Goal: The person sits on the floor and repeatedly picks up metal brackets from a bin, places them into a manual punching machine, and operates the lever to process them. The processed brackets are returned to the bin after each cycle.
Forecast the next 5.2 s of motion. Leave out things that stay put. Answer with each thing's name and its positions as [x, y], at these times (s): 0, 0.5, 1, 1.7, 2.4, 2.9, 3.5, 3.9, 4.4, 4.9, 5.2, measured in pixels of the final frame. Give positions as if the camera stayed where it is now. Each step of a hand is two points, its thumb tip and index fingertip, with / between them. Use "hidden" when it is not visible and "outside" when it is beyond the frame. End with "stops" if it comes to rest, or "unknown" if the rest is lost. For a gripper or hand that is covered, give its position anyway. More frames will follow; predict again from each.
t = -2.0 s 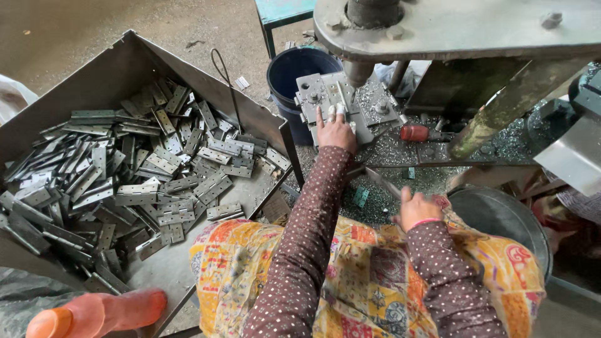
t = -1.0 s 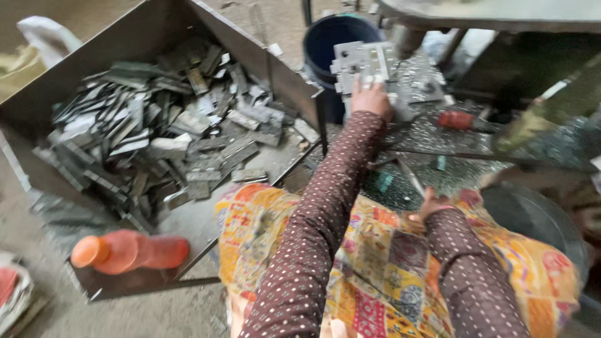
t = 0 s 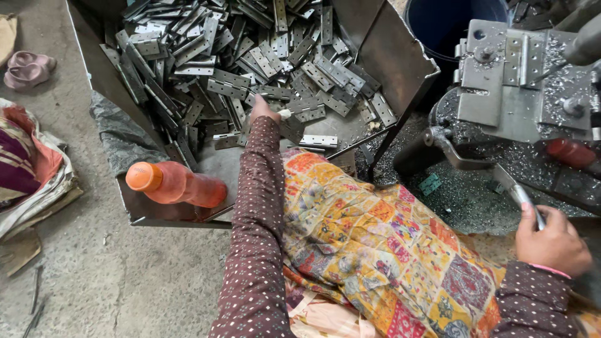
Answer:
metal machine lever: [509, 184] [511, 189] [517, 192] [513, 194] [486, 203] [492, 199] [484, 204] [482, 201] [493, 192] [498, 189] [505, 190]
steel hinge bracket: [524, 60] [524, 60] [524, 60] [524, 60] [524, 60] [535, 48] [538, 49] hidden hidden hidden hidden
steel hinge bracket: [272, 116] [324, 115] [545, 113] [540, 116] [535, 116] [547, 97] [549, 98] [546, 83] [547, 72] [545, 81] [551, 145]
left hand: [280, 115]/[259, 97] [309, 120]/[309, 115] [478, 146]/[510, 128] [496, 140]/[487, 141] [502, 134]/[491, 134] [507, 128]/[491, 130] [500, 138]/[486, 141] [501, 115]/[488, 115] [502, 108]/[489, 109] [501, 114]/[484, 114] [489, 163]/[492, 149]
right hand: [531, 220]/[539, 225] [526, 210]/[536, 217] [525, 209]/[535, 215] [522, 211]/[537, 217] [477, 246]/[506, 232] [496, 241]/[516, 229] [465, 249]/[500, 230] [468, 243]/[503, 228] [479, 238]/[512, 223] [498, 218]/[523, 217] [507, 210]/[527, 215]

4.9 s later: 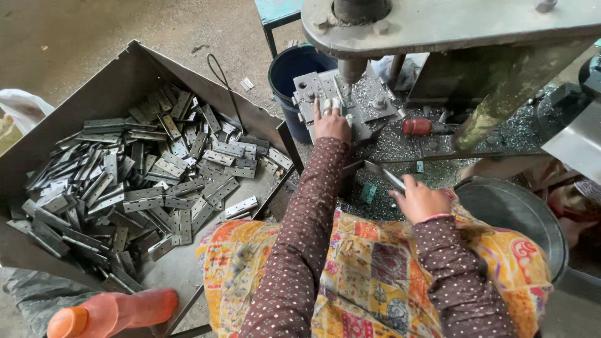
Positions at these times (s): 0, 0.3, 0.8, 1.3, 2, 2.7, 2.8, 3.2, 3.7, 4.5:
metal machine lever: [381, 173] [382, 172] [385, 170] [384, 171] [384, 171] [384, 183] [386, 185] [386, 184] [382, 186] [387, 182]
steel hinge bracket: [337, 96] [355, 134] [341, 133] [339, 121] [348, 116] [348, 109] [348, 112] [348, 100] [340, 96] [340, 84]
left hand: [347, 122]/[340, 126] [356, 159]/[352, 149] [332, 126]/[328, 118] [341, 130]/[337, 116] [366, 130]/[351, 124] [358, 131]/[349, 129] [358, 134]/[351, 136] [354, 123]/[351, 129] [348, 120]/[344, 126] [344, 129]/[342, 120]
right hand: [393, 194]/[409, 184] [391, 186]/[407, 182] [393, 185]/[409, 182] [391, 184]/[408, 180] [393, 187]/[408, 180] [394, 225]/[409, 197] [398, 220]/[411, 196] [393, 225]/[409, 191] [391, 225]/[408, 199] [393, 217]/[410, 192]

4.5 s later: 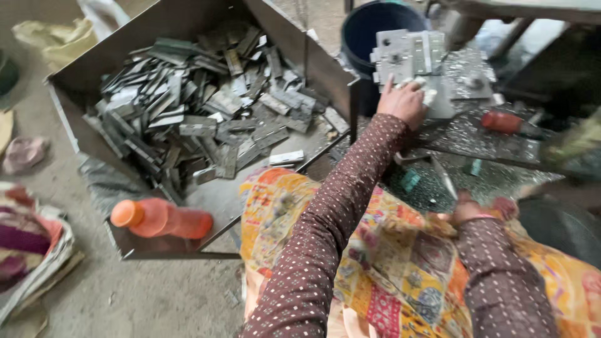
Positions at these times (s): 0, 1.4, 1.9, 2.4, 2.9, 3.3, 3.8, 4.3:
metal machine lever: [443, 176] [454, 167] [452, 163] stops
steel hinge bracket: [293, 122] [293, 122] [293, 122] [298, 120] [303, 110] [403, 82] [438, 104] [433, 92]
left hand: [419, 107]/[419, 97] [326, 105]/[330, 95] [278, 133]/[273, 116] [300, 126]/[303, 120] [296, 124]/[292, 106] [402, 87]/[397, 67] [434, 131]/[427, 118] [444, 120]/[424, 117]
right hand: [440, 213]/[465, 193] [462, 179]/[476, 180] [463, 175]/[477, 184] [464, 176]/[475, 183] [464, 174]/[477, 179] [462, 175]/[477, 181] stops

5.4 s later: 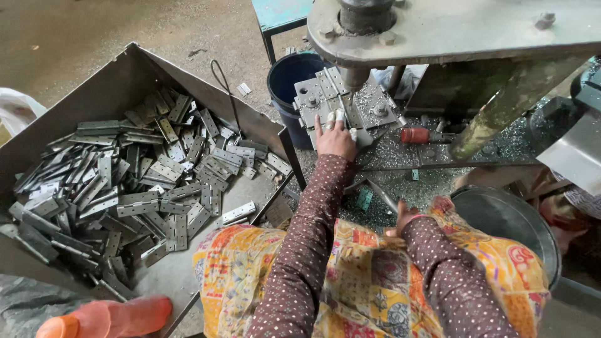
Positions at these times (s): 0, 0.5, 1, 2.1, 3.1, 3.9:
metal machine lever: [381, 193] [379, 188] [380, 183] [378, 171] [380, 177] [378, 188]
steel hinge bracket: [343, 113] [336, 101] [333, 97] [343, 118] [344, 120] [340, 106]
left hand: [349, 132]/[346, 137] [343, 128]/[341, 133] [342, 127]/[340, 136] [342, 132]/[338, 125] [350, 137]/[345, 129] [350, 124]/[343, 126]
right hand: [386, 229]/[402, 198] [391, 225]/[405, 195] [393, 222]/[407, 196] [391, 178]/[399, 178] [391, 197]/[403, 184] [387, 229]/[400, 200]

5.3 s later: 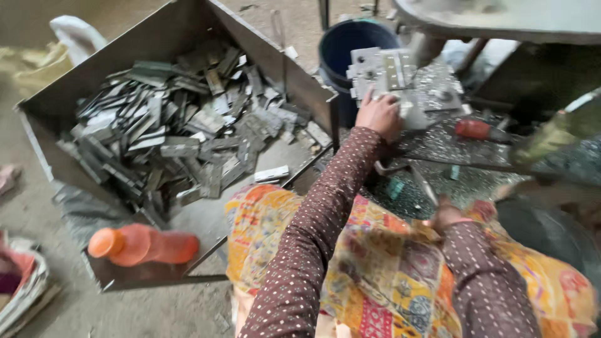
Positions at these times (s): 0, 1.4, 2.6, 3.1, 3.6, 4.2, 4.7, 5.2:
metal machine lever: [423, 183] [421, 172] [424, 171] [419, 171] [414, 182] stops
steel hinge bracket: [399, 70] [399, 70] [399, 70] [399, 70] [399, 70] [388, 59] hidden hidden
steel hinge bracket: [268, 118] [262, 116] [384, 117] [394, 105] [394, 103] [394, 93] [389, 79] [386, 76]
left hand: [396, 115]/[398, 105] [257, 118]/[257, 115] [377, 142]/[376, 121] [394, 123]/[389, 119] [395, 124]/[389, 124] [392, 124]/[389, 125] [388, 113]/[386, 114] [388, 103]/[383, 111]
right hand: [421, 221]/[441, 192] [432, 185]/[446, 191] [430, 180]/[444, 184] [426, 187]/[442, 185] [421, 223]/[437, 201] [419, 226]/[437, 197] [413, 223]/[435, 191] [417, 224]/[433, 203]

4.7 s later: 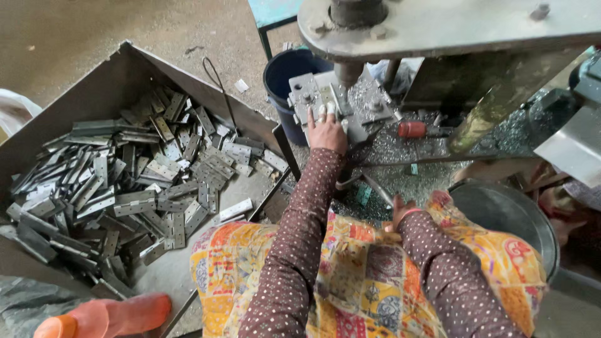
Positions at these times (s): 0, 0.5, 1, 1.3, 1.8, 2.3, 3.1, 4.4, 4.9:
metal machine lever: [376, 187] [377, 190] [376, 174] [380, 173] [380, 173] [380, 170] [379, 175] [381, 181] [379, 184]
steel hinge bracket: [332, 98] [329, 95] [338, 113] [343, 120] [356, 152] [327, 110] [341, 121] [338, 110] [333, 102]
left hand: [338, 128]/[338, 129] [337, 119]/[335, 127] [349, 147]/[344, 145] [346, 155]/[340, 134] [348, 158]/[347, 149] [336, 119]/[333, 110] [351, 138]/[342, 137] [345, 137]/[341, 141] [342, 129]/[338, 133]
right hand: [386, 227]/[399, 193] [389, 228]/[400, 204] [387, 185]/[400, 181] [388, 183]/[400, 180] [389, 184]/[401, 178] [388, 184]/[402, 181] [387, 188]/[399, 179] [393, 216]/[408, 194] [389, 220]/[405, 196]

